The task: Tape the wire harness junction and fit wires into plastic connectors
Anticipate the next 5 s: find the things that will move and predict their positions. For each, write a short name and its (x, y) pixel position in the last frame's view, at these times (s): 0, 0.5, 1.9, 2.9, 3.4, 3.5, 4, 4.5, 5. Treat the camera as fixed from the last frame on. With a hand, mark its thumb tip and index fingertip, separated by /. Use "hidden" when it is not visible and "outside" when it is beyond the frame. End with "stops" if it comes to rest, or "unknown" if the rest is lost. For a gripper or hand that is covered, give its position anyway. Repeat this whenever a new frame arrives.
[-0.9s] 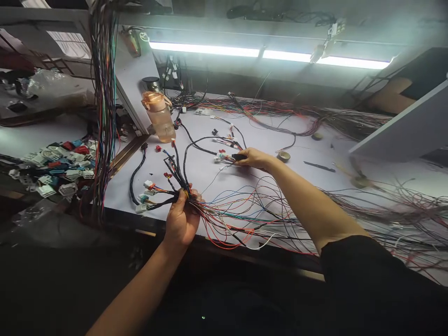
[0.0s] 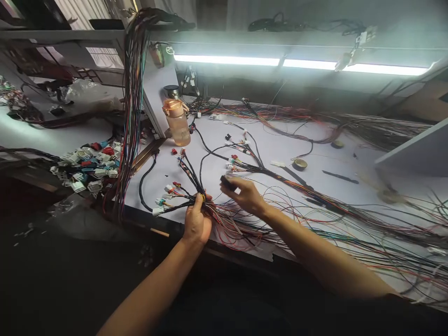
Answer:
wire harness with yellow-tied junction: (204, 201) (206, 200) (213, 198) (218, 199) (214, 195) (213, 194) (218, 198) (217, 199) (210, 197)
black tape roll: (228, 183) (239, 210) (235, 183) stops
left hand: (201, 193)/(205, 193) (205, 191)/(208, 191) (209, 191)/(212, 189) (215, 190)/(217, 190) (212, 188)/(214, 189) (212, 188)/(214, 188) (216, 191)/(218, 192) (214, 192)/(218, 191) (218, 191)/(219, 194)
right hand: (225, 187)/(224, 187) (234, 217)/(236, 221) (225, 209)/(217, 200) (231, 211)/(228, 209) (226, 211)/(228, 202) (227, 209)/(230, 209) (229, 215)/(232, 204) (226, 215)/(220, 205) (203, 191)/(214, 195)

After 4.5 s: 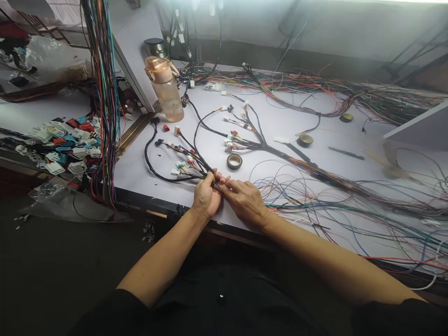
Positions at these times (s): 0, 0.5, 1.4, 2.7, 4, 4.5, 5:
right hand: (226, 194)/(219, 185) (200, 171)/(212, 175) (203, 162)/(207, 171) (223, 174)/(225, 179) (214, 165)/(223, 172) (231, 162)/(233, 158) (203, 167)/(214, 175)

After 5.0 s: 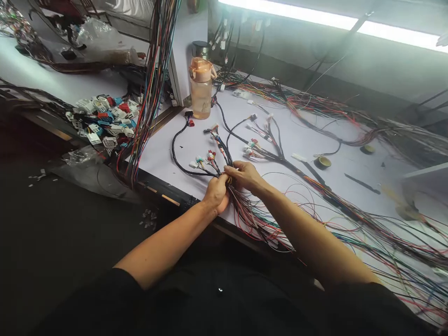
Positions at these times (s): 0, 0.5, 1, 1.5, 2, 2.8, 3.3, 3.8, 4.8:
wire harness with yellow-tied junction: (229, 178) (235, 181) (233, 182) (234, 181) (232, 181) (229, 182) (230, 179) (228, 189) (228, 188)
black tape roll: (250, 168) (250, 168) (250, 168) (250, 168) (250, 168) (250, 168) (250, 168) (247, 169) (237, 172)
left hand: (233, 174)/(234, 174) (235, 178)/(233, 178) (234, 176)/(229, 179) (231, 190)/(234, 177) (227, 184)/(228, 186) (225, 192)/(231, 189) (234, 181)/(229, 177) (229, 180)/(229, 182) (228, 179)/(227, 182)
right hand: (224, 166)/(231, 175) (232, 166)/(238, 174) (231, 168)/(236, 175) (232, 167)/(238, 174) (229, 169)/(236, 176) (224, 173)/(232, 178) (223, 169)/(232, 176) (248, 160)/(243, 166) (249, 172)/(245, 178)

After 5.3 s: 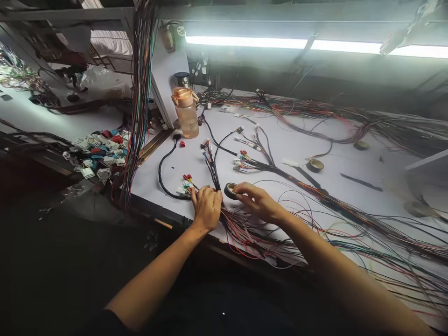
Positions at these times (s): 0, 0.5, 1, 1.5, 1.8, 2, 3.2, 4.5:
black tape roll: (231, 190) (236, 192) (222, 199) (215, 199) (234, 192) (228, 198) (220, 206) (218, 212)
left hand: (218, 193)/(223, 200) (220, 195)/(219, 189) (217, 198)/(222, 191) (214, 201)/(223, 201) (213, 207)/(217, 200) (225, 217)/(225, 201) (224, 225)/(213, 191) (218, 225)/(219, 201)
right hand: (238, 196)/(234, 196) (241, 189)/(237, 199) (229, 192)/(220, 206) (219, 205)/(213, 185) (226, 194)/(222, 191) (220, 200)/(215, 205) (224, 205)/(223, 216) (223, 225)/(227, 223)

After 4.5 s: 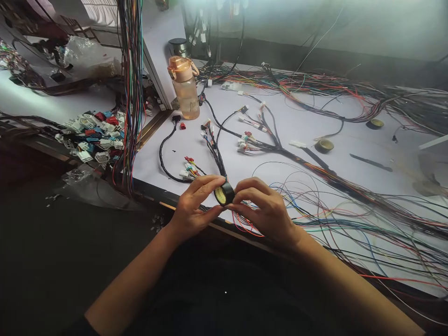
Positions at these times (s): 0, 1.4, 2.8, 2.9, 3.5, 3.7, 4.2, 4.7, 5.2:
black tape roll: (224, 194) (232, 201) (216, 203) (215, 202) (217, 199) (216, 199) (224, 194) (234, 188) (232, 178)
left hand: (225, 206)/(227, 181) (223, 207)/(235, 191) (220, 217)/(212, 190) (219, 217)/(207, 186) (217, 215)/(207, 187) (213, 205)/(211, 195) (209, 198)/(213, 193) (221, 184)/(221, 187) (222, 174)/(219, 179)
right hand: (231, 205)/(235, 203) (238, 199)/(243, 203) (245, 208)/(236, 199) (237, 212)/(232, 197) (220, 204)/(217, 207) (219, 203)/(219, 204) (221, 206)/(226, 203) (230, 197)/(234, 194) (230, 178)/(234, 179)

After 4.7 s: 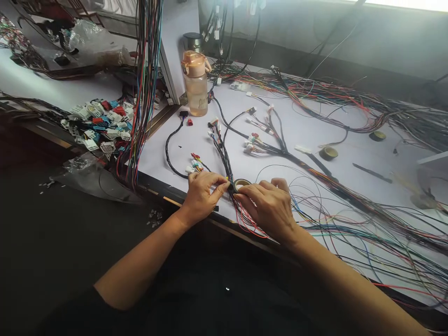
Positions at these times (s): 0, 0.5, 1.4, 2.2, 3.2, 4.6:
wire harness with yellow-tied junction: (231, 186) (230, 179) (229, 178) (225, 180) (227, 177) (229, 193)
black tape roll: (242, 187) (239, 177) (240, 175) (234, 174) (222, 171) (239, 196)
left hand: (229, 183)/(228, 186) (228, 173)/(225, 177) (231, 169)/(226, 163) (230, 175)/(221, 159) (225, 178)/(224, 172) (224, 182)/(237, 187)
right hand: (238, 195)/(241, 193) (237, 177)/(240, 178) (239, 175)/(239, 176) (232, 177)/(228, 177) (233, 173)/(227, 172) (246, 203)/(245, 206)

